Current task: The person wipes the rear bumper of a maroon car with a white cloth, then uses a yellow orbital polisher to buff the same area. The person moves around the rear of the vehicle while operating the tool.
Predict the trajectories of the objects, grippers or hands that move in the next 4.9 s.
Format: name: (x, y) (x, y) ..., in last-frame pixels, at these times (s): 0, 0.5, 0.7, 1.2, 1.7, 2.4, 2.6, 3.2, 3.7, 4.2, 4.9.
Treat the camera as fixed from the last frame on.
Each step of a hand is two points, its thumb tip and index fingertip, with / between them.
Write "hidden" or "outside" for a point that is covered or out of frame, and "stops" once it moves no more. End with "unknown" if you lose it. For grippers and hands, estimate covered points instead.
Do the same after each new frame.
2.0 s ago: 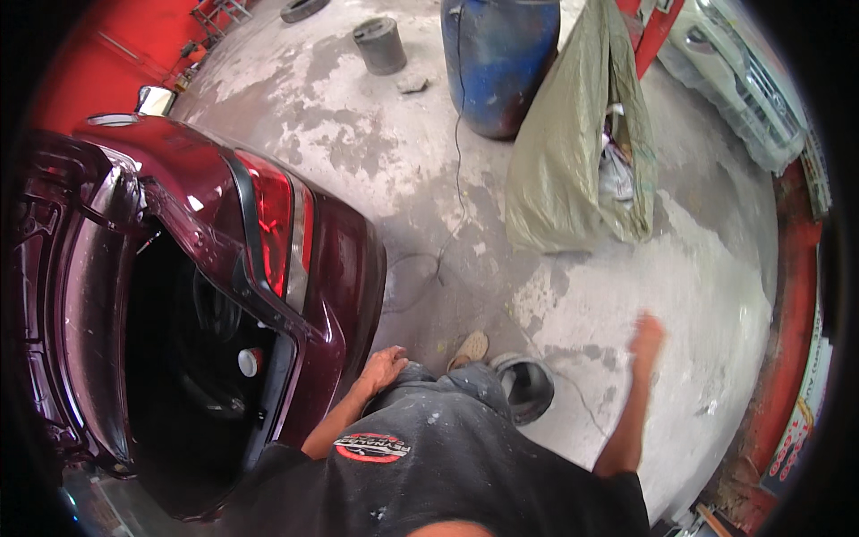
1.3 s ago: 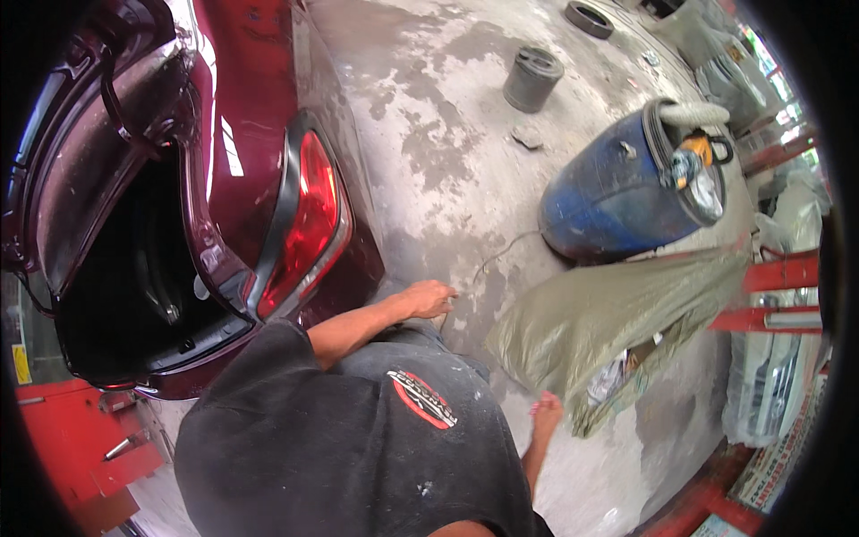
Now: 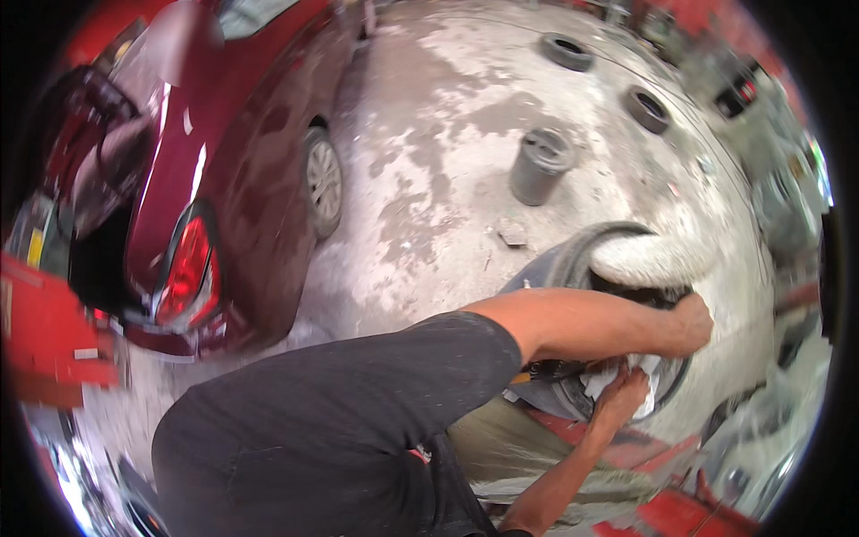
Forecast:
yellow electric polisher with white wool pad: (611, 352) (610, 336) (580, 346) (290, 344) (197, 390) (188, 402) (194, 413) (186, 395) (178, 384) (175, 373) (177, 365)
left hand: (690, 337)/(689, 333) (696, 310)/(699, 305) (650, 321)/(650, 301) (138, 340)/(138, 330) (144, 414)/(146, 417) (148, 421)/(151, 421) (156, 422)/(157, 420) (154, 393)/(154, 395) (150, 379)/(149, 382) (147, 366)/(148, 364) (150, 359)/(149, 360)
right hand: (627, 363)/(631, 367) (626, 369)/(657, 364) (572, 398)/(579, 353) (318, 423)/(341, 375) (219, 422)/(227, 400) (200, 438)/(201, 414) (208, 452)/(210, 419) (199, 431)/(199, 398) (184, 420)/(190, 391) (174, 415)/(182, 388) (170, 415)/(182, 390)

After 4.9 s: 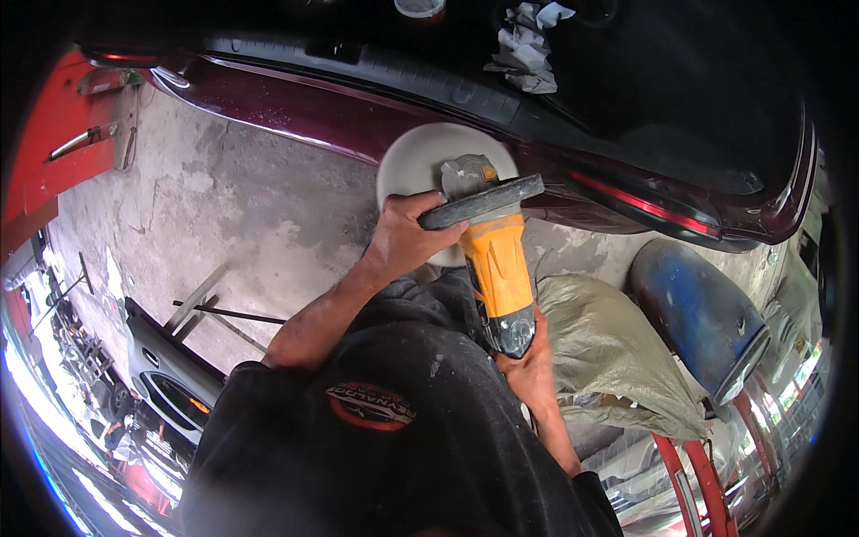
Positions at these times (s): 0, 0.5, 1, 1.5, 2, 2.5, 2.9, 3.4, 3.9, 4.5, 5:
yellow electric polisher with white wool pad: (489, 228) (459, 220) (499, 236) (509, 235) (479, 228) (498, 232) (500, 219) (493, 227) (376, 181) (455, 228) (404, 198)
left hand: (463, 225)/(446, 224) (425, 217)/(408, 221) (461, 234)/(447, 234) (463, 233)/(450, 233) (440, 226)/(419, 232) (463, 224)/(447, 223) (461, 213)/(447, 210) (463, 226)/(457, 211) (338, 186)/(325, 181) (424, 227)/(414, 219) (372, 196)/(364, 181)
right hand: (496, 351)/(529, 301) (490, 341)/(519, 287) (515, 371)/(556, 317) (518, 387)/(570, 329) (500, 365)/(541, 310) (504, 372)/(547, 319) (502, 371)/(549, 317) (492, 365)/(536, 314) (416, 300)/(451, 240) (458, 338)/(493, 295) (421, 314)/(455, 267)

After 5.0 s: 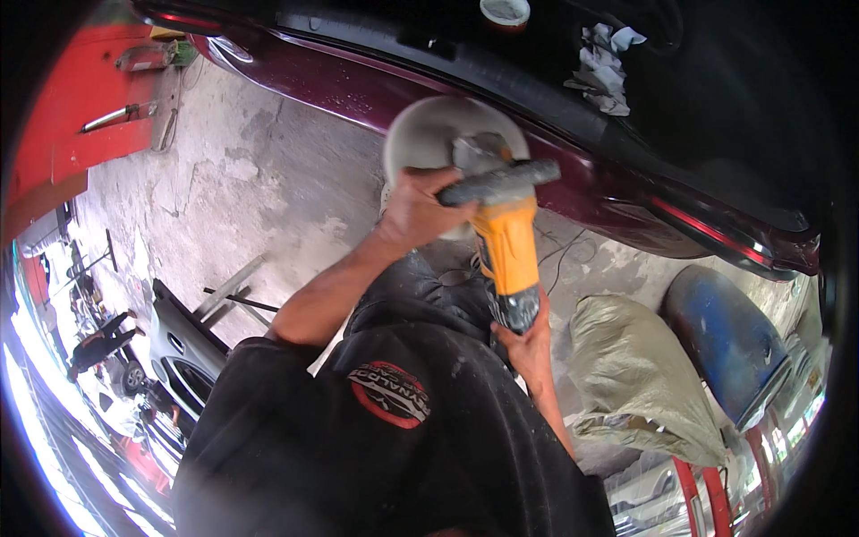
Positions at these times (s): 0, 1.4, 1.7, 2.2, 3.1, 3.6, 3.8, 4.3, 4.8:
yellow electric polisher with white wool pad: (502, 207) (554, 264) (434, 204) (471, 247) (604, 327) (621, 331) (574, 314) (552, 284) (533, 259)
left hand: (479, 200)/(472, 183) (549, 250)/(552, 232) (404, 192)/(401, 181) (451, 239)/(455, 226) (597, 318)/(603, 305) (616, 322)/(616, 311) (565, 304)/(558, 297) (537, 270)/(525, 265) (519, 248)/(506, 242)
right hand: (498, 326)/(537, 281) (490, 346)/(531, 326) (417, 308)/(463, 274) (437, 334)/(481, 306) (553, 402)/(594, 381) (569, 402)/(606, 385) (534, 388)/(575, 366) (506, 368)/(551, 346) (491, 355)/(538, 331)

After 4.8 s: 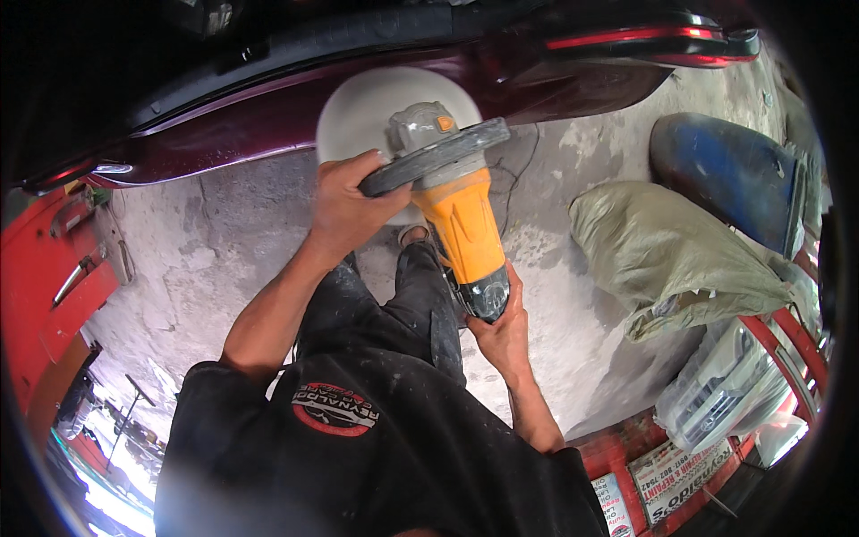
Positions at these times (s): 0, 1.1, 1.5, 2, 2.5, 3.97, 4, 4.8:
yellow electric polisher with white wool pad: (448, 187) (486, 165) (333, 192) (327, 209) (469, 190) (389, 210) (405, 208) (177, 233)
left hand: (410, 183)/(392, 186) (451, 158)/(439, 142) (284, 205)/(276, 196) (284, 221)/(272, 222) (435, 186)/(422, 174) (334, 215)/(325, 209) (358, 210)/(349, 201) (150, 247)/(143, 249)
right hand: (474, 313)/(511, 261) (503, 309)/(538, 257) (393, 309)/(417, 250) (391, 314)/(414, 255) (476, 319)/(512, 272) (414, 318)/(446, 272) (425, 318)/(460, 273) (237, 304)/(244, 255)

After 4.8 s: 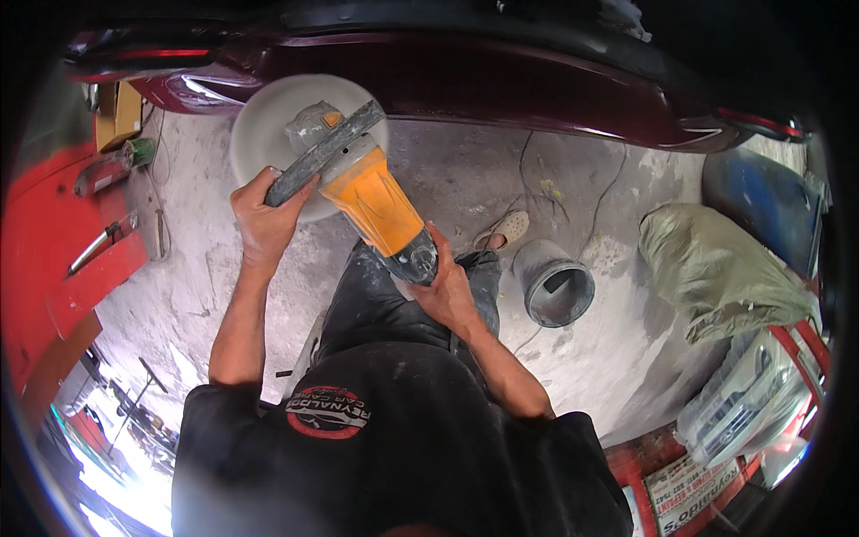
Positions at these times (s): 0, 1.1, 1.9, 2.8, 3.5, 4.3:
yellow electric polisher with white wool pad: (352, 175) (636, 191) (350, 155) (494, 185) (315, 117) (319, 105)
left hand: (312, 182)/(296, 183) (647, 174)/(638, 160) (302, 160)/(289, 158) (479, 167)/(470, 148) (295, 106)/(287, 89) (295, 89)/(288, 75)
right hand: (410, 281)/(436, 222) (597, 289)/(627, 259) (429, 266)/(448, 200) (500, 312)/(528, 266) (361, 262)/(379, 215) (366, 249)/(380, 201)

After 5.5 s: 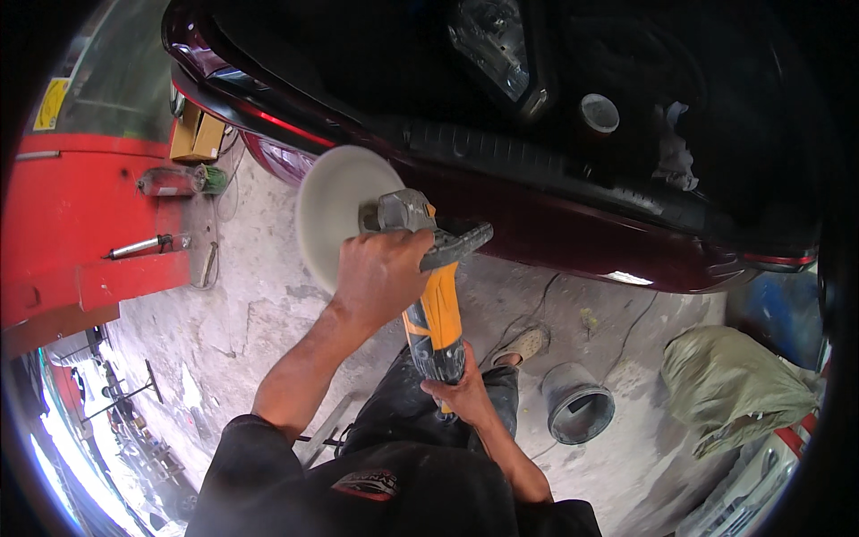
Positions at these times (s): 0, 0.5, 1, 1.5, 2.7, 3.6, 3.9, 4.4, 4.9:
yellow electric polisher with white wool pad: (424, 266) (407, 261) (389, 298) (407, 300) (317, 259) (380, 290) (372, 288) (337, 272) (399, 300)
left hand: (426, 258)/(416, 252) (411, 258)/(405, 249) (377, 304)/(366, 305) (373, 310)/(358, 313) (267, 272)/(254, 278) (327, 303)/(313, 311) (320, 304)/(308, 307) (293, 289)/(279, 294) (361, 310)/(337, 318)
right hand: (426, 386)/(444, 342) (399, 377)/(415, 335) (412, 401)/(431, 349) (438, 400)/(469, 352) (389, 337)/(402, 287) (437, 362)/(459, 322) (425, 362)/(447, 321) (398, 348)/(418, 301) (429, 382)/(459, 339)

